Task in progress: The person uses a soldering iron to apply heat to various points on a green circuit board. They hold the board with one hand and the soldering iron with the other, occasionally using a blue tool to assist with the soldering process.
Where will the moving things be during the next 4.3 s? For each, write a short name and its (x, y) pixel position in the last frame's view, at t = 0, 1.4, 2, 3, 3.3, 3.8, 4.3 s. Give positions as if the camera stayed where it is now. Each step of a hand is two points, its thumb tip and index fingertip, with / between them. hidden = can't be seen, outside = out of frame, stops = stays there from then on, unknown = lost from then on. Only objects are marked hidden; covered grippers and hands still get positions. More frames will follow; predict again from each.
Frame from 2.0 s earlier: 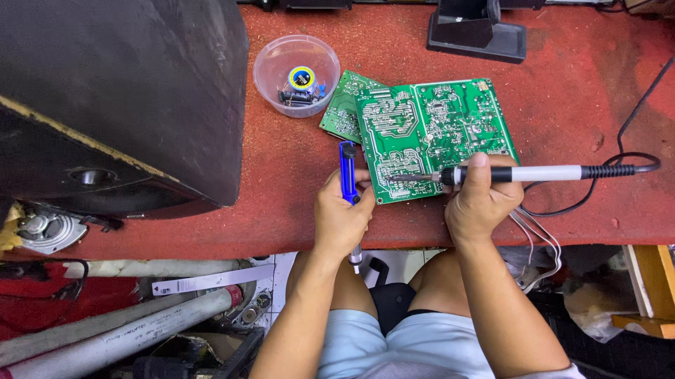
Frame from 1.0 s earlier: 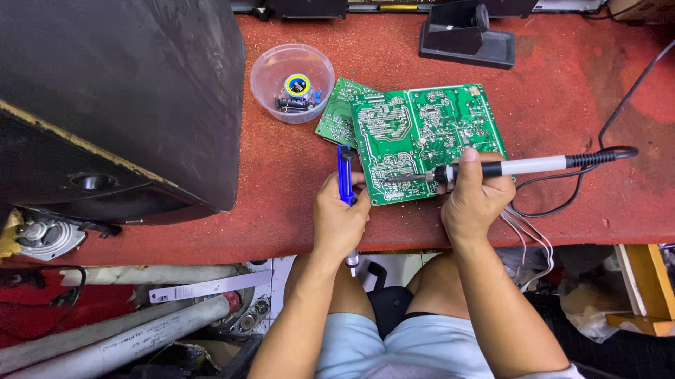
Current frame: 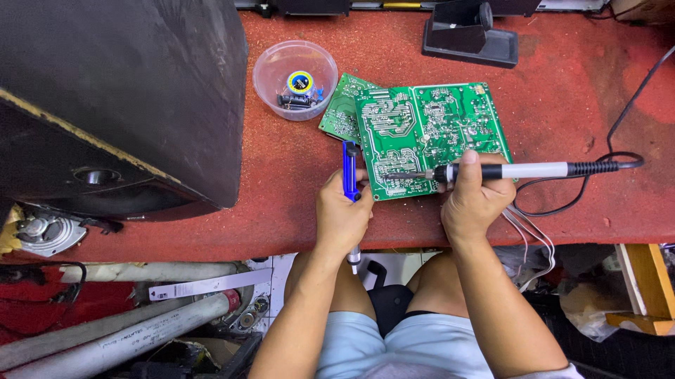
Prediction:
white and black soldering iron: (503, 171) (504, 170) (501, 163) (510, 161) (513, 157) (598, 132) outside
blue desoldering pump: (351, 201) (351, 200) (350, 200) (360, 203) (359, 201) (429, 180) (521, 129)
large green circuit board: (433, 140) (434, 140) (433, 141) (432, 143) (432, 144) (462, 124) (541, 79)
left hand: (369, 190)/(370, 180) (367, 187)/(368, 178) (369, 187)/(369, 175) (372, 196)/(371, 182) (377, 192)/(374, 180) (456, 162)/(446, 150) (562, 118)/(549, 107)
right hand: (469, 151)/(461, 165) (471, 151)/(462, 165) (467, 145)/(460, 160) (475, 144)/(467, 160) (477, 140)/(472, 155) (600, 110)/(565, 136) outside/(648, 110)

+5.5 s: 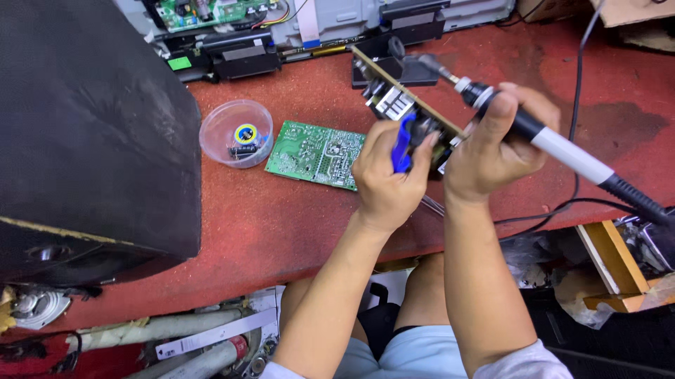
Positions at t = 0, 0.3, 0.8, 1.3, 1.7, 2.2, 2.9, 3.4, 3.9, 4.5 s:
white and black soldering iron: (538, 134) (535, 131) (500, 134) (489, 137) (464, 151) (424, 175) (429, 178) (427, 180) (424, 182) (422, 186)
blue desoldering pump: (401, 161) (365, 184) (342, 196) (332, 200) (314, 214) (300, 236) (296, 240) (295, 239) (294, 238) (211, 219)
large green circuit board: (411, 103) (389, 124) (376, 133) (372, 138) (365, 151) (361, 162) stops
left hand: (433, 136)/(413, 134) (397, 154)/(386, 153) (371, 167)/(363, 167) (359, 170)/(353, 171) (339, 191)/(333, 185) (318, 219)/(317, 205) (314, 224)/(314, 209) (313, 220)/(311, 207) (313, 221)/(311, 209) (184, 207)/(203, 177)
right hand: (511, 101)/(509, 97) (538, 115)/(497, 128) (505, 116)/(468, 133) (484, 120)/(454, 137) (445, 135)/(429, 153) (400, 164)/(396, 179) (403, 167)/(396, 180) (401, 169)/(398, 179) (397, 172)/(394, 183) (393, 176)/(391, 188)

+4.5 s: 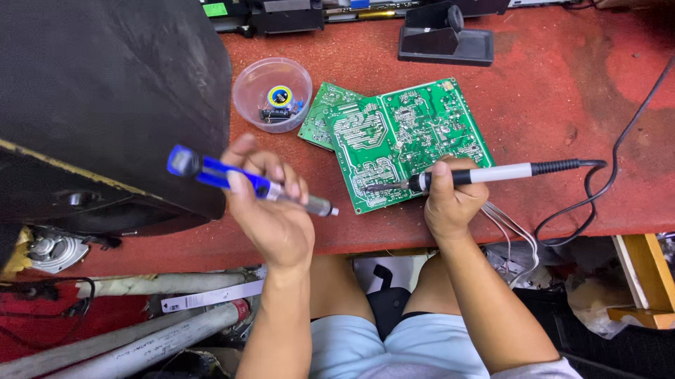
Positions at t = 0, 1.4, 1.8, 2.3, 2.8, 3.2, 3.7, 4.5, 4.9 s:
blue desoldering pump: (253, 185) (315, 177) (318, 180) (300, 164) (268, 161) (296, 152) (304, 149) stops
left hand: (228, 169)/(247, 138) (302, 161)/(345, 148) (313, 173)/(275, 124) (293, 160)/(308, 139) (242, 170)/(258, 128) (266, 154)/(312, 120) (272, 149)/(319, 122) (276, 148)/(322, 125) (276, 148)/(323, 126)

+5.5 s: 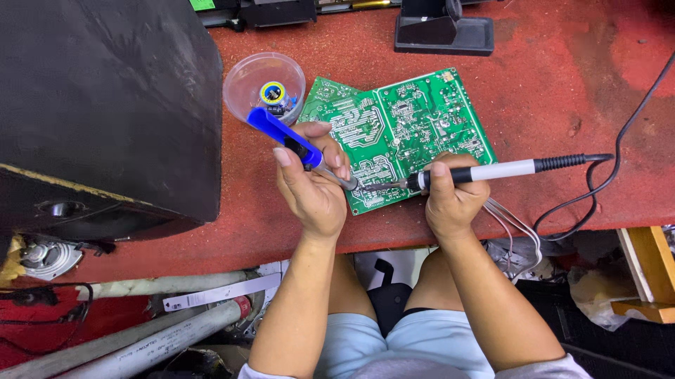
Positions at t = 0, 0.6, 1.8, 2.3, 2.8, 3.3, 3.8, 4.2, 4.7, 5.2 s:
white and black soldering iron: (472, 174) (491, 177) (484, 171) (476, 173) (475, 173) (472, 175) (473, 174) (473, 174) (476, 177) (478, 177)
blue desoldering pump: (306, 153) (348, 177) (266, 165) (279, 167) (286, 167) (288, 168) (290, 166) (291, 168) (289, 165) (287, 165)
left hand: (277, 152)/(326, 128) (350, 187)/(373, 167) (267, 175)/(250, 133) (280, 177)/(267, 135) (287, 178)/(276, 135) stops
right hand: (438, 164)/(434, 173) (457, 159)/(450, 168) (450, 160)/(444, 169) (445, 160)/(440, 170) (443, 161)/(440, 169) stops

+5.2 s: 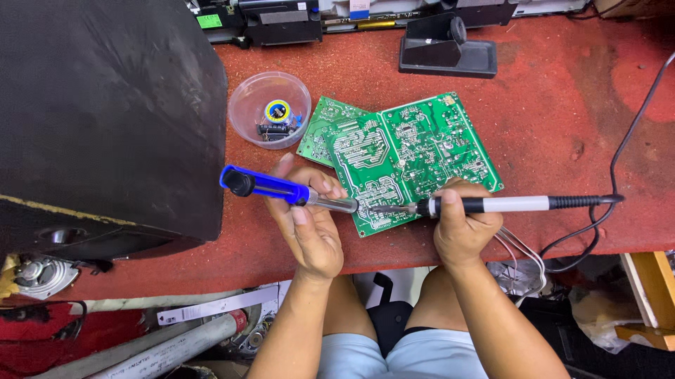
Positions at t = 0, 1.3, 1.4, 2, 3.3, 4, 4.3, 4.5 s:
white and black soldering iron: (485, 204) (484, 204) (481, 204) (483, 206) (473, 206) (474, 206) (470, 207) (467, 210)
blue desoldering pump: (294, 193) (297, 194) (298, 194) (312, 182) (309, 188) (308, 192) stops
left hand: (296, 210)/(286, 160) (300, 212)/(291, 160) (301, 211)/(291, 159) (282, 194)/(331, 156) (287, 189)/(324, 170) (285, 193)/(321, 175) stops
right hand: (448, 191)/(444, 199) (449, 189)/(446, 198) (445, 190)/(443, 198) (447, 190)/(443, 198) (434, 193)/(435, 199) (437, 193)/(436, 200) (432, 193)/(433, 201) (427, 196)/(432, 203)

